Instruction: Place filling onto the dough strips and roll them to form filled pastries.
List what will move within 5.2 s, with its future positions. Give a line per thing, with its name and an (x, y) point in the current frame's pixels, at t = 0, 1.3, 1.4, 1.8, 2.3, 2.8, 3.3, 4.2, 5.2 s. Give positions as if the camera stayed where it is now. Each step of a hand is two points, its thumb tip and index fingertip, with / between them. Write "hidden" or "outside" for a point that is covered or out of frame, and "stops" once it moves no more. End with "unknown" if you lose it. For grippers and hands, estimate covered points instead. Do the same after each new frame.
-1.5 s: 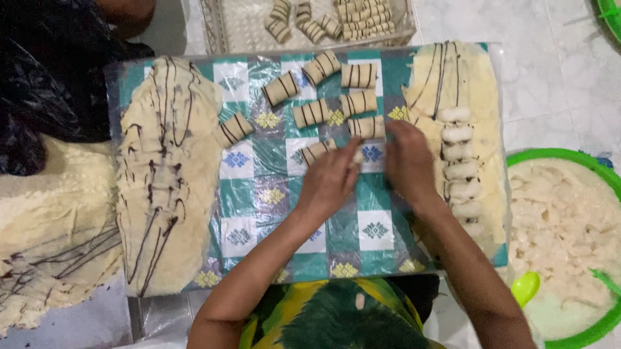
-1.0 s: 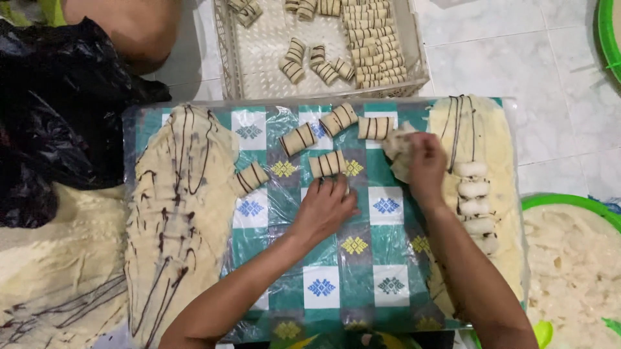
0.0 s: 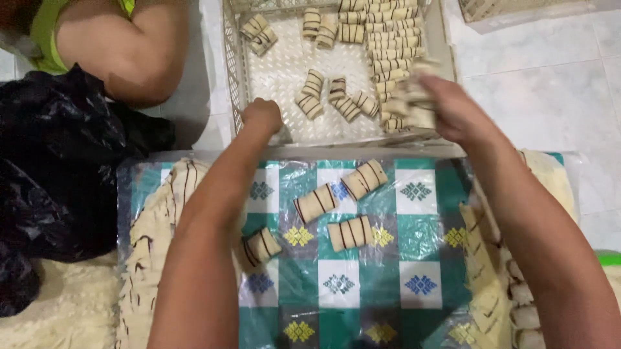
bunch of striped pastry rolls: (412, 99) (343, 118) stops
bunch of striped pastry rolls: (357, 206) (359, 209) (395, 176) (392, 144) (389, 112) stops
bunch of striped pastry rolls: (315, 203) (317, 192) (322, 191) (272, 138) (302, 127) stops
striped dough wrapper with filling: (515, 202) (515, 202) (515, 202) (515, 202) (515, 202) (515, 202) (522, 221) (542, 205) (537, 208)
left hand: (277, 123)/(269, 118) (334, 204)/(323, 176) (333, 210)/(322, 174) (255, 95)/(281, 117) (316, 113)/(282, 81) (447, 291)/(439, 243) (497, 255)/(497, 253) (540, 246)/(544, 210) (529, 229)/(525, 224)
right hand: (419, 68)/(409, 76) (356, 213)/(362, 185) (399, 154)/(378, 163) (334, 95)/(347, 115) (580, 243)/(565, 231) outside/(586, 315) (565, 281)/(567, 266) (545, 244)/(540, 213) (572, 220)/(572, 222)

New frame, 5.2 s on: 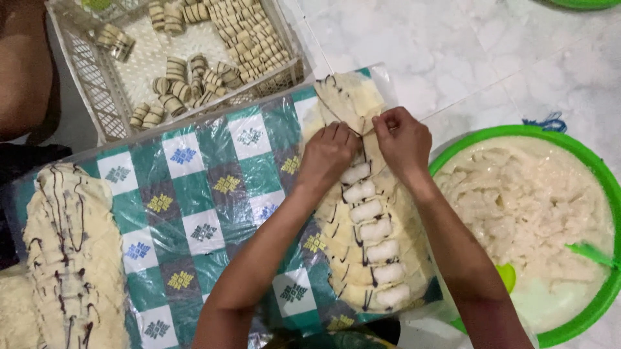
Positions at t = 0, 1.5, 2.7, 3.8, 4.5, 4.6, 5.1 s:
striped dough wrapper with filling: (351, 118) (339, 109) (331, 65) (244, 149) stops
striped dough wrapper with filling: (354, 165) (354, 165) (354, 165) (351, 152) (349, 141) (350, 138) (355, 138)
left hand: (351, 140)/(349, 136) (336, 131)/(335, 114) (342, 74)/(334, 47) (340, 178)/(332, 178) (353, 174)/(330, 142) (361, 171)/(339, 133) (335, 148)/(328, 152)
right hand: (374, 119)/(381, 121) (351, 124)/(349, 104) (360, 38)/(351, 39) (369, 173)/(380, 168) (364, 168)/(370, 140) (361, 166)/(364, 141) (377, 145)/(389, 147)

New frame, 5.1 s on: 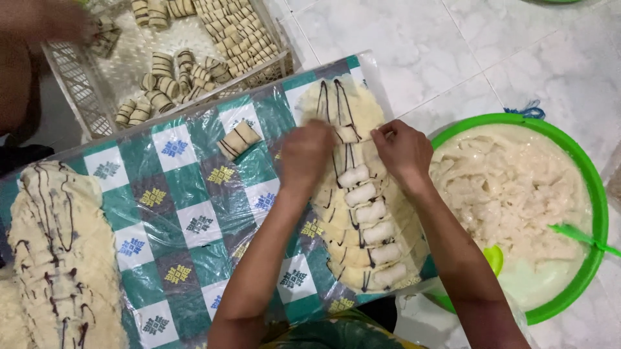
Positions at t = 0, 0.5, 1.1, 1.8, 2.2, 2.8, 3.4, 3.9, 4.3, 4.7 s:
striped dough wrapper with filling: (347, 128) (342, 115) (340, 114) (339, 100) (346, 76) (204, 141) stops
striped dough wrapper with filling: (353, 175) (353, 175) (353, 175) (353, 175) (353, 175) (350, 164) (350, 161) (348, 146) (351, 153) (355, 148)
left hand: (329, 137)/(323, 141) (343, 144)/(351, 123) (340, 142)/(345, 133) (333, 118)/(335, 80) (333, 81)/(346, 51) (297, 175)/(296, 168) (338, 181)/(334, 179) (359, 179)/(347, 150) (317, 163)/(308, 179) (344, 164)/(339, 162)
right hand: (369, 133)/(380, 136) (350, 151)/(347, 144) (344, 85)/(346, 77) (348, 100)/(348, 89) (376, 70)/(368, 59) (373, 181)/(376, 178) (368, 178)/(372, 173) (357, 171)/(354, 148) (390, 148)/(391, 136) (376, 149)/(385, 152)

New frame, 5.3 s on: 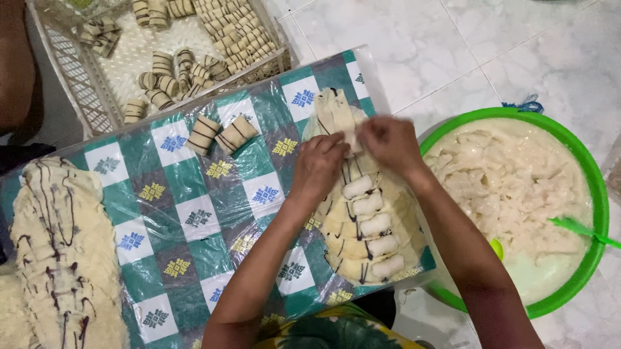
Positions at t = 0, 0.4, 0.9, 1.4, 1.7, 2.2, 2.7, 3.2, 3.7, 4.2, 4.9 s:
striped dough wrapper with filling: (342, 126) (337, 123) (338, 136) (336, 109) (343, 90) (263, 101) stops
striped dough wrapper with filling: (357, 187) (357, 187) (357, 187) (357, 187) (357, 187) (357, 172) (353, 171) (353, 163) (352, 164) (359, 161) (350, 145)
left hand: (345, 154)/(348, 146) (340, 158)/(344, 148) (341, 159)/(340, 142) (331, 121)/(321, 88) (336, 107)/(340, 70) (291, 143)/(292, 124) (348, 197)/(340, 201) (362, 186)/(355, 157) (319, 172)/(304, 172) (343, 164)/(336, 177) (349, 175)/(352, 166)
right hand: (358, 129)/(359, 138) (342, 96)/(341, 89) (345, 162)/(346, 133) (341, 131)/(340, 98) (346, 80)/(351, 66) (387, 188)/(384, 185) (374, 185)/(381, 180) (371, 165)/(364, 154) (394, 161)/(400, 151) (382, 165)/(390, 168) (354, 166)/(360, 163)

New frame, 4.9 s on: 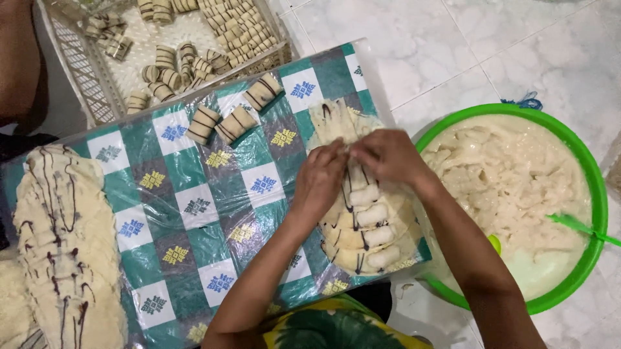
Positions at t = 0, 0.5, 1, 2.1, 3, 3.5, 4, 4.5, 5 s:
striped dough wrapper with filling: (347, 136) (339, 136) (344, 146) (325, 76) (307, 84) stops
striped dough wrapper with filling: (364, 196) (364, 196) (364, 196) (364, 196) (358, 179) (361, 170) (357, 173) (361, 158) (352, 149)
left hand: (346, 165)/(349, 156) (347, 169)/(351, 157) (347, 163)/(343, 150) (311, 99)/(324, 65) (354, 206)/(348, 206) (370, 200)/(361, 168) (332, 190)/(322, 207) (367, 189)/(360, 179) (361, 175)/(363, 170)
right hand: (351, 157)/(357, 154) (329, 109)/(328, 102) (350, 161)/(351, 144) (380, 118)/(377, 112) (379, 198)/(383, 191) (370, 183)/(364, 169) (392, 175)/(400, 176) (386, 171)/(391, 164) (362, 126)/(366, 126)

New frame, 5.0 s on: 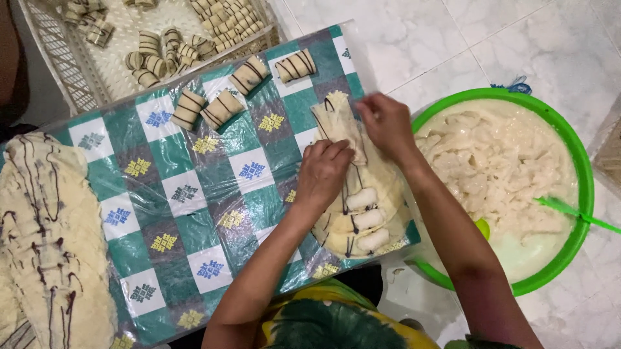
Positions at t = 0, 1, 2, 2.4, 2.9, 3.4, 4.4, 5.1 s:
striped dough wrapper with filling: (342, 131) (338, 125) (284, 91) (277, 99) stops
striped dough wrapper with filling: (361, 199) (361, 199) (361, 199) (356, 186) (355, 187) (353, 178) (355, 177) (358, 167)
left hand: (350, 157)/(353, 152) (343, 146)/(333, 125) (271, 122)/(286, 94) (345, 214)/(343, 215) (346, 215)/(343, 217) (339, 182)/(332, 182) (349, 199)/(333, 164) (375, 193)/(364, 181)
right hand: (351, 108)/(355, 107) (349, 137)/(347, 122) (383, 162)/(379, 155) (383, 206)/(381, 203) (388, 205)/(382, 198) (367, 159)/(367, 151) (384, 188)/(371, 163) (387, 169)/(392, 169)

